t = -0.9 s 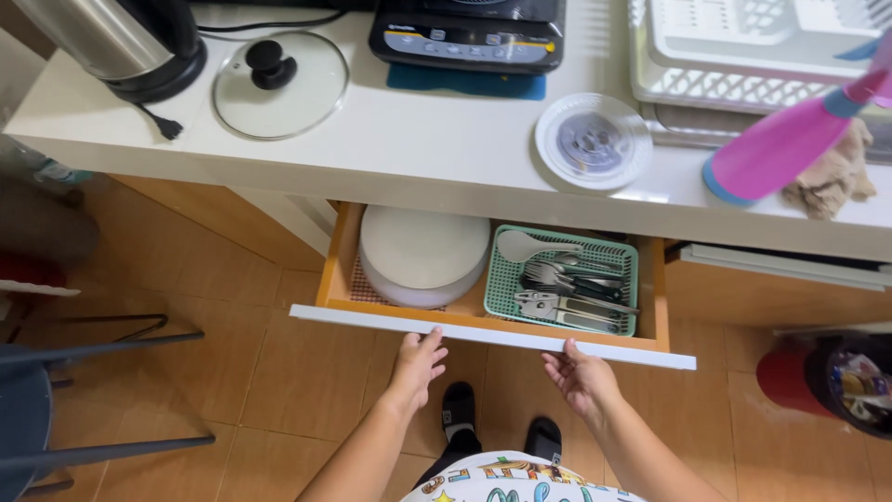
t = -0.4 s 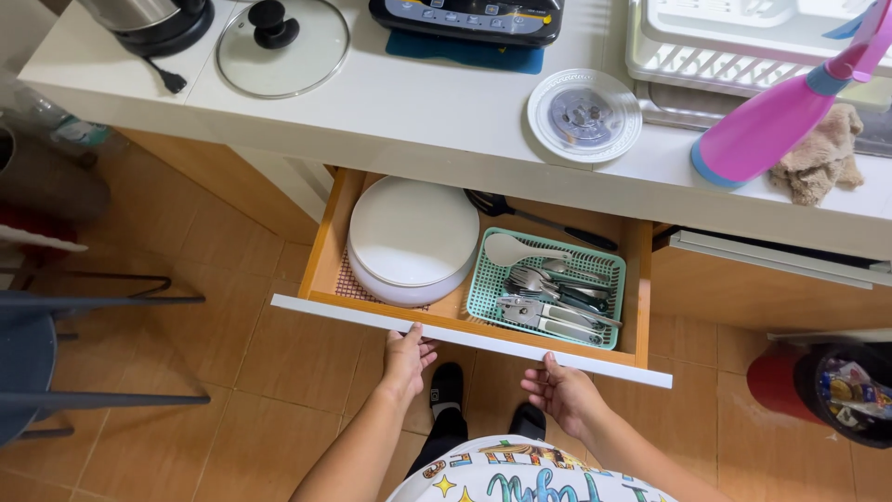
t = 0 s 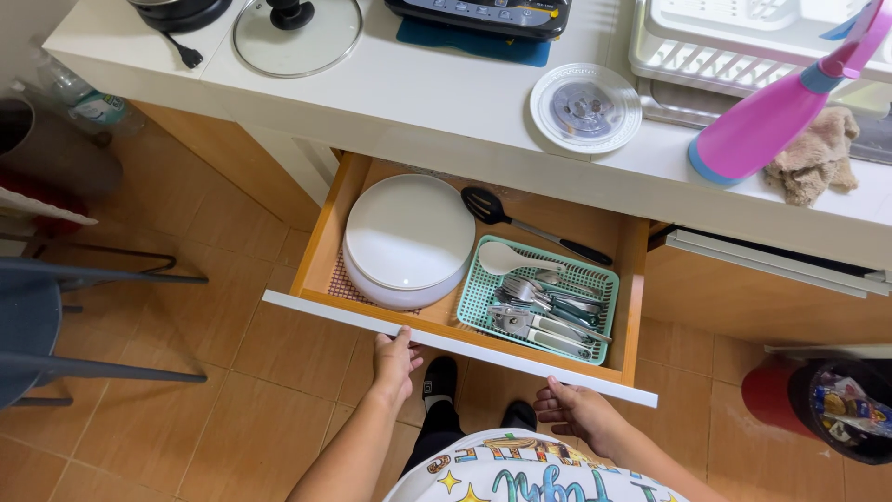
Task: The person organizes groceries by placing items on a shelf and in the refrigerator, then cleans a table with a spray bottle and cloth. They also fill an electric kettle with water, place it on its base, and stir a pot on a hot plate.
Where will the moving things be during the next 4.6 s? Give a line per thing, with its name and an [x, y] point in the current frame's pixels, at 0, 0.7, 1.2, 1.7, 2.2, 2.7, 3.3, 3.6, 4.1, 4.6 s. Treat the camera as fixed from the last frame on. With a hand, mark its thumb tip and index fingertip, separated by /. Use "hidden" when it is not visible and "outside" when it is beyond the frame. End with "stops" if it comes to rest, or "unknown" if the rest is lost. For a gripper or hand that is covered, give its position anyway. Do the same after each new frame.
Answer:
wooden kitchen drawer: [467, 279] [476, 293] [465, 282] [456, 280] [454, 262] [470, 210] [467, 185] stops
wooden cabinet door: hidden hidden hidden hidden hidden hidden [400, 211] [394, 207] [380, 238] [347, 235]
wooden cabinet door: hidden hidden hidden hidden hidden hidden [501, 225] [501, 225] [507, 237] [542, 296]
left hand: [407, 326]/[404, 329] [417, 334]/[412, 338] [414, 335]/[411, 338] [411, 334]/[411, 340] [419, 315]/[420, 322] [438, 225]/[437, 226] [406, 202]/[414, 215] [426, 183]/[437, 186] [410, 255]/[400, 255] [348, 277]/[338, 276]
right hand: [552, 376]/[540, 397] [550, 377]/[538, 374] [541, 367]/[538, 363] [534, 372]/[534, 361] [531, 349]/[542, 349] [542, 265]/[559, 262] [527, 207]/[546, 200] [530, 204]/[525, 217] [506, 231]/[505, 233] [569, 321]/[573, 318]

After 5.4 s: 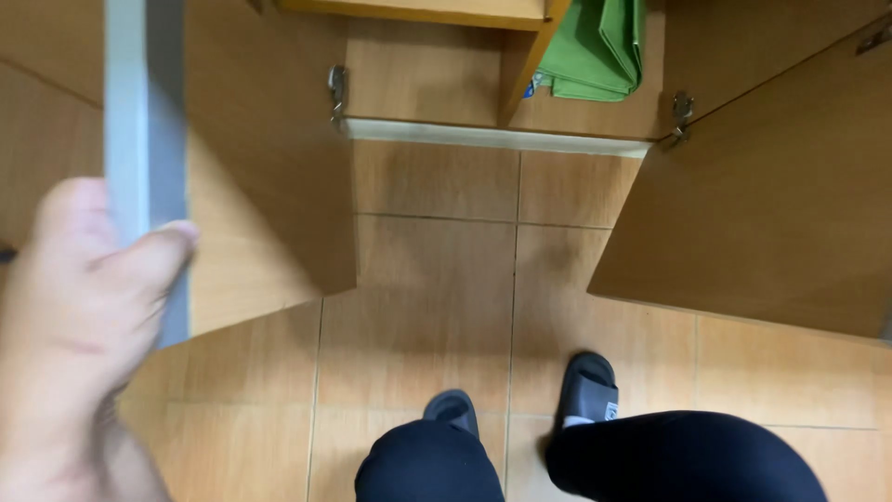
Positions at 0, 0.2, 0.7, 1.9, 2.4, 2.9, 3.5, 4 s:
wooden cabinet door: [244, 174] [238, 176] [228, 179] [398, 42] outside stops
wooden cabinet door: [778, 222] [785, 226] [804, 234] [801, 38] [788, 18] stops

